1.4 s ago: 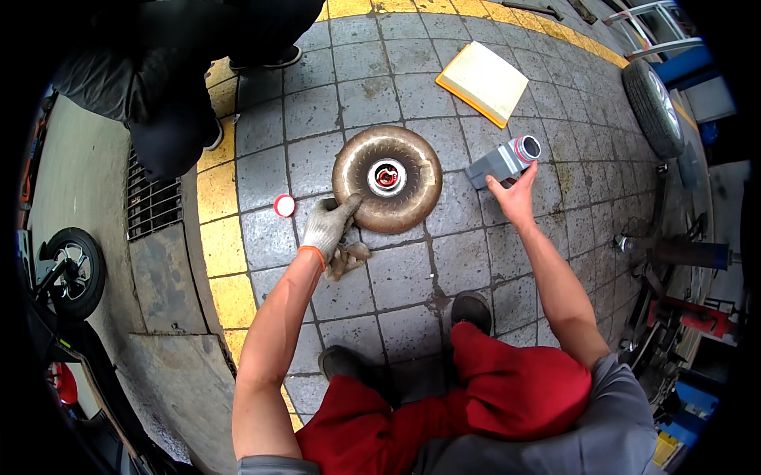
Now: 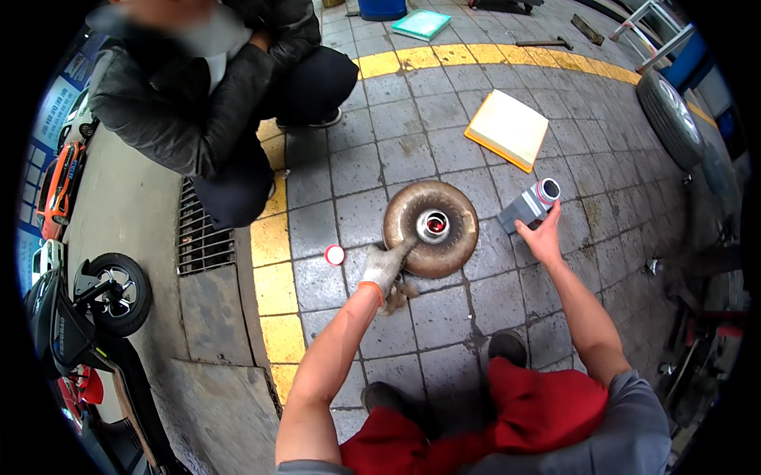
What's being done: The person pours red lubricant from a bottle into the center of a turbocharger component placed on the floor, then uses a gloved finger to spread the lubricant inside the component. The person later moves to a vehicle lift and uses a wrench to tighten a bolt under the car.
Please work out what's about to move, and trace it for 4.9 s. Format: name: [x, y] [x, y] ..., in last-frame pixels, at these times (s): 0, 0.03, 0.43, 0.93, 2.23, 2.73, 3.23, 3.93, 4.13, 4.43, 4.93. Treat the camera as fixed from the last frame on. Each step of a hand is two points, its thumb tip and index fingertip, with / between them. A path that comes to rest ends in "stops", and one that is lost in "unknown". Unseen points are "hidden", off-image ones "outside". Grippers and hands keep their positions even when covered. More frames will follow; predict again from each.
left hand: [410, 237]/[395, 253] [412, 237]/[399, 254] [410, 240]/[391, 254] [402, 245]/[395, 253] [413, 239]/[389, 253] [404, 244]/[387, 250] [418, 257]/[422, 281] [426, 247]/[427, 273] [425, 247]/[427, 270] [425, 250]/[428, 272] [431, 256]/[428, 275]

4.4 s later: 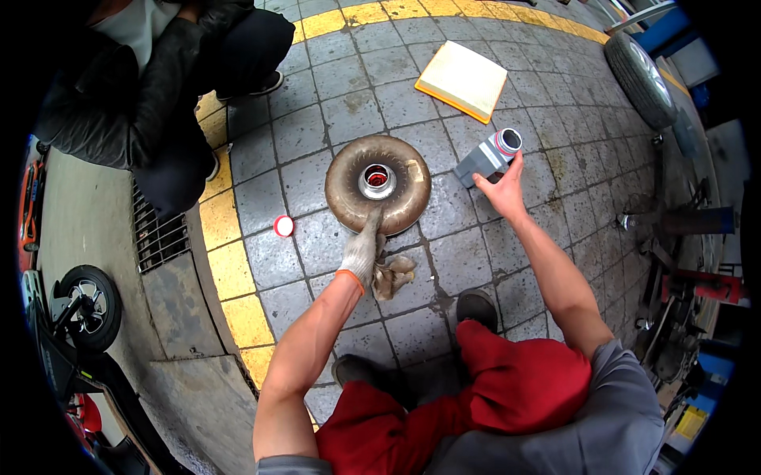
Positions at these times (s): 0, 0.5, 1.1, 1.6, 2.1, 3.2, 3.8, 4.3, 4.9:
left hand: [376, 210]/[382, 233] [383, 216]/[383, 236] [375, 219]/[375, 242] [370, 221]/[371, 247] [363, 218]/[372, 248] [365, 208]/[375, 237] [377, 211]/[377, 243] [382, 219]/[380, 243] [374, 225]/[373, 246]

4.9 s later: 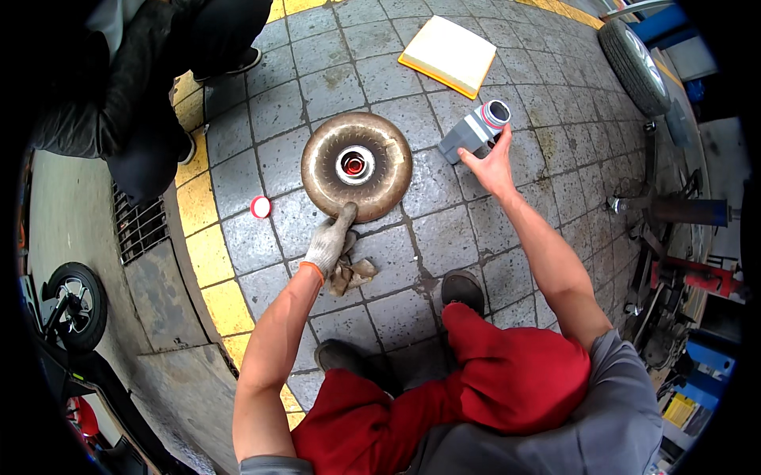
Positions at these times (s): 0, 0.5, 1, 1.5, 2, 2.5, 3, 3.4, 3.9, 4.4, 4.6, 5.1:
gray plastic ATF bottle: [473, 132] [457, 139] [417, 158] [412, 162] [408, 158] [408, 157] [408, 156] [407, 154] [406, 150] [406, 146] [413, 146] [468, 122]
right hand: [459, 150]/[504, 118] [451, 173]/[479, 108] [442, 191]/[423, 126] [437, 189]/[403, 134] stops

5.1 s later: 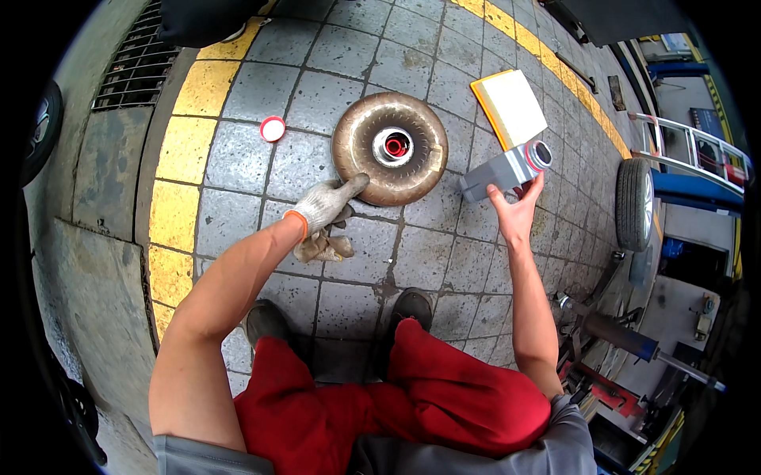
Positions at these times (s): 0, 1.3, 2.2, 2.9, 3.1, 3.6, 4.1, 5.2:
left hand: [367, 177]/[348, 195] [365, 177]/[349, 201] [365, 177]/[349, 201] [368, 176]/[351, 197] [371, 176]/[349, 193] [367, 150]/[337, 160] [371, 146]/[348, 161] [385, 146]/[343, 156]
right hand: [489, 186]/[537, 164] [491, 188]/[539, 184] stops

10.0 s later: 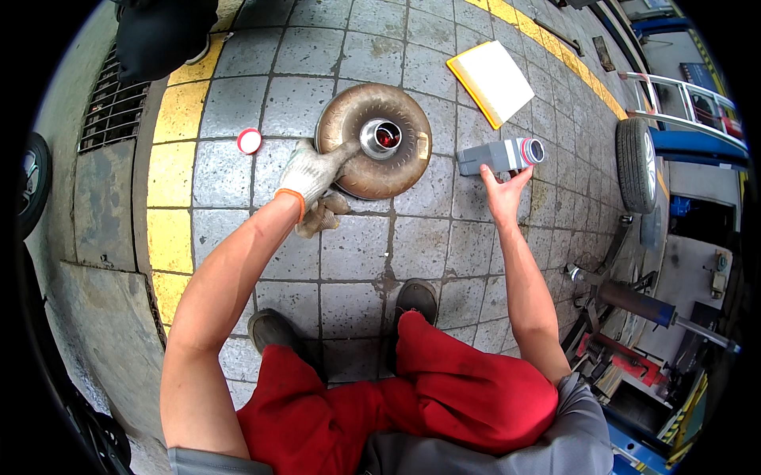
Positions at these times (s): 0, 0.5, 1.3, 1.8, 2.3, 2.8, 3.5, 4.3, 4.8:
left hand: [358, 142]/[323, 153] [355, 144]/[325, 153] [340, 143]/[320, 156] stops

